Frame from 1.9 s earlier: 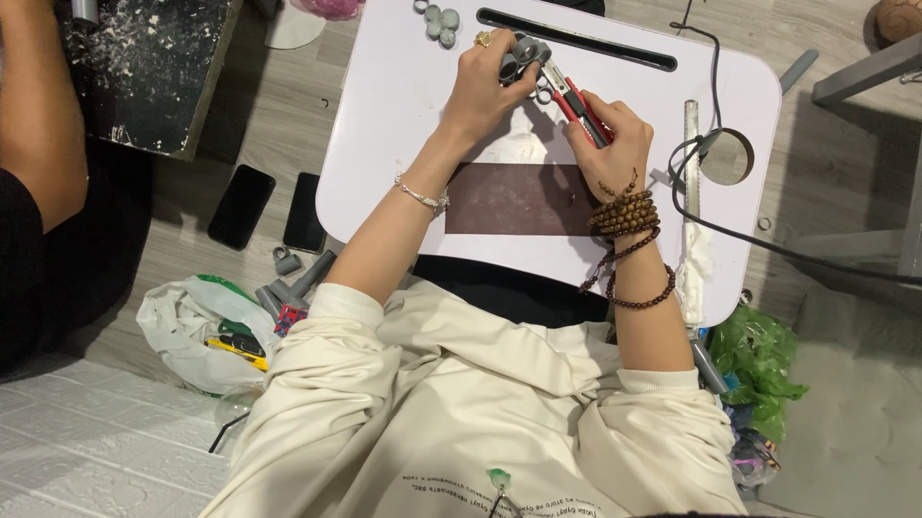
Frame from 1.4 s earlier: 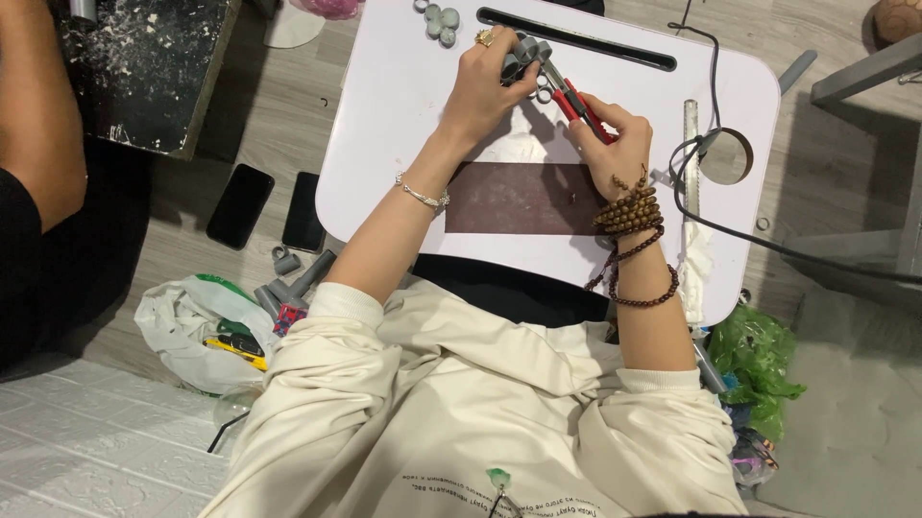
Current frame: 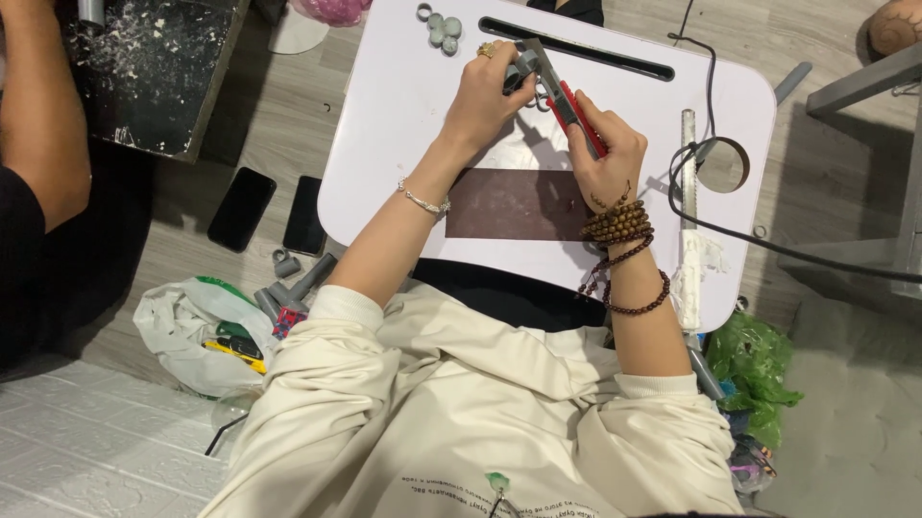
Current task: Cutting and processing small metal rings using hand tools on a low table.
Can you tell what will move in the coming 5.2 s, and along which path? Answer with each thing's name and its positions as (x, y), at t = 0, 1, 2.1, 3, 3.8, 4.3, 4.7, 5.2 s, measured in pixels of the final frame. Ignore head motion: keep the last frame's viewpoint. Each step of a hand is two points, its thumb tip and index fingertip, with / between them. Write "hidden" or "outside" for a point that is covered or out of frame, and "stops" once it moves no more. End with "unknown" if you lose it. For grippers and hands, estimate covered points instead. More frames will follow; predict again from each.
right hand: (574, 129)/(576, 92) (588, 121)/(591, 86) (575, 136)/(564, 112) (576, 128)/(571, 97) (572, 134)/(566, 101) (586, 129)/(583, 99) (578, 131)/(574, 102) (591, 121)/(591, 91)

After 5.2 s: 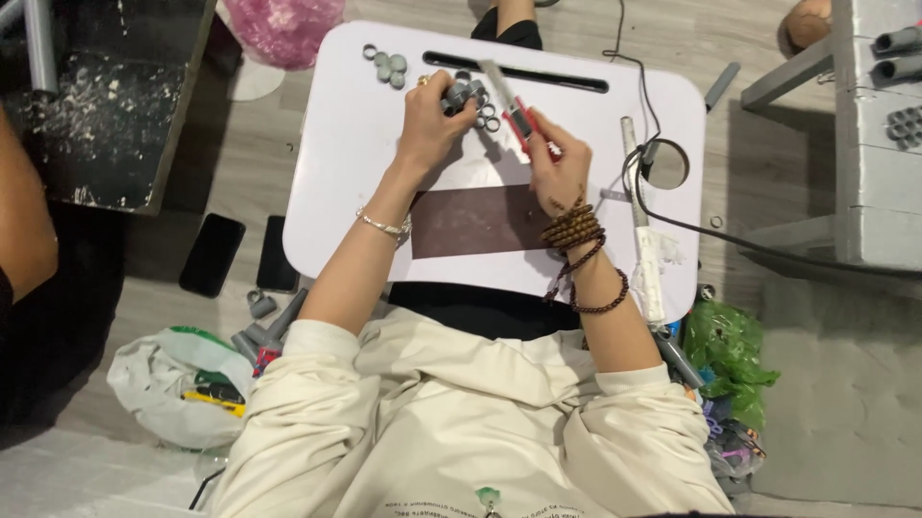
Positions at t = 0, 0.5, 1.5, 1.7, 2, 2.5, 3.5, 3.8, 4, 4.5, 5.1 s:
grey pipe-ring spinner assembly: (461, 95) (462, 93) (464, 91) (463, 92) (461, 89) (468, 100) (497, 123) (498, 122) (493, 121) (478, 104) (486, 109)
red utility knife: (520, 122) (512, 131) (509, 130) (508, 133) (520, 123) (512, 135) (511, 156) (510, 154) (510, 152) (511, 140) (514, 142)
left hand: (473, 104)/(459, 105) (475, 99)/(458, 102) (480, 98)/(460, 95) (479, 99)/(459, 97) (476, 96)/(456, 96) (475, 90)/(472, 101) (491, 130)/(496, 115) (494, 128)/(500, 98) (491, 128)/(500, 95) (482, 122)/(477, 71) (490, 127)/(485, 74)
right hand: (533, 136)/(530, 110) (526, 146)/(520, 119) (526, 146)/(519, 116) (528, 146)/(520, 119) (536, 136)/(533, 113) (525, 145)/(529, 132) (513, 141)/(513, 137) (513, 142)/(513, 135) (508, 143)/(508, 136) (517, 142)/(519, 156) (518, 141)/(525, 94)

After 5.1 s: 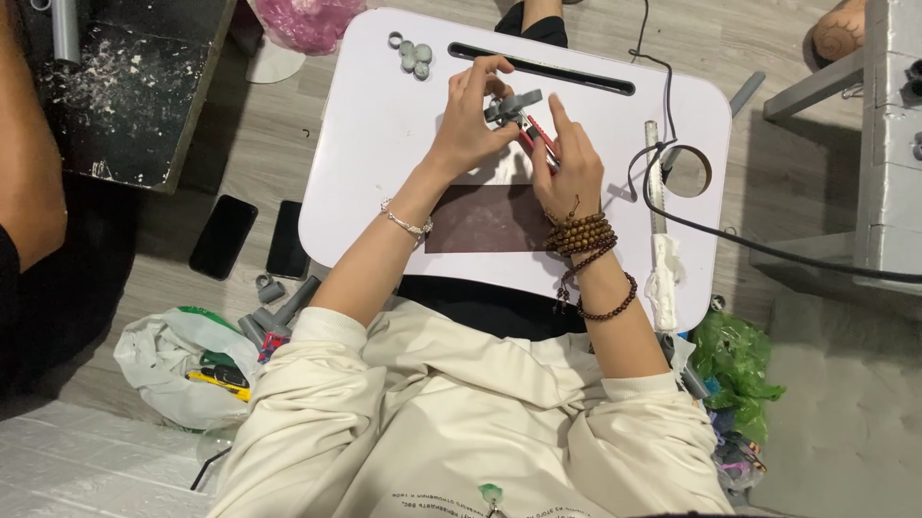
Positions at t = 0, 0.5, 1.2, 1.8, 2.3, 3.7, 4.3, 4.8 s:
right hand: (541, 140)/(552, 93) (530, 138)/(561, 87) (546, 139)/(546, 119) (526, 142)/(542, 95) (534, 144)/(541, 165) (544, 135)/(567, 90) (526, 144)/(535, 166) (531, 142)/(537, 168)

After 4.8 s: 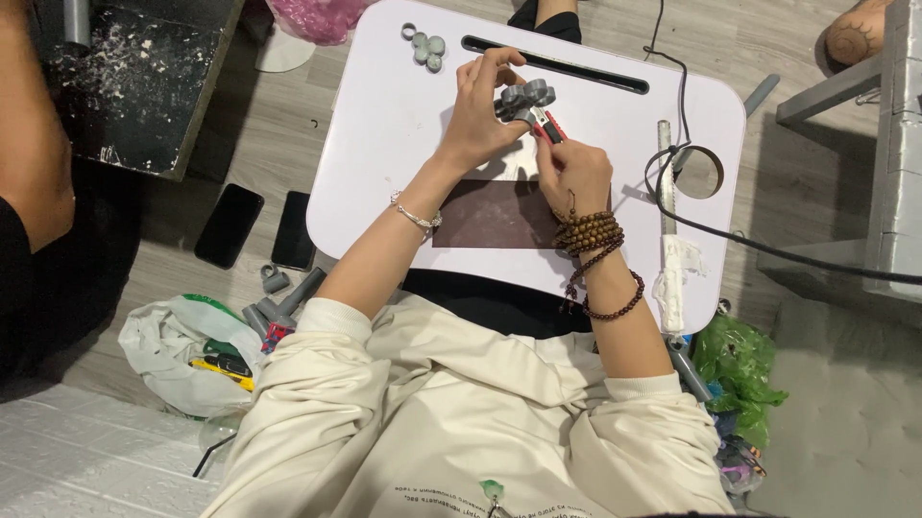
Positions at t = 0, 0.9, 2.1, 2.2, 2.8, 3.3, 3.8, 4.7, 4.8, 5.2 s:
right hand: (543, 140)/(548, 167) (562, 129)/(563, 131) (562, 134)/(560, 121) (555, 131)/(599, 81) (544, 141)/(551, 169) (558, 134)/(554, 140) (561, 133)/(565, 107) (554, 133)/(579, 88) (531, 137)/(570, 86) (528, 142)/(539, 111)

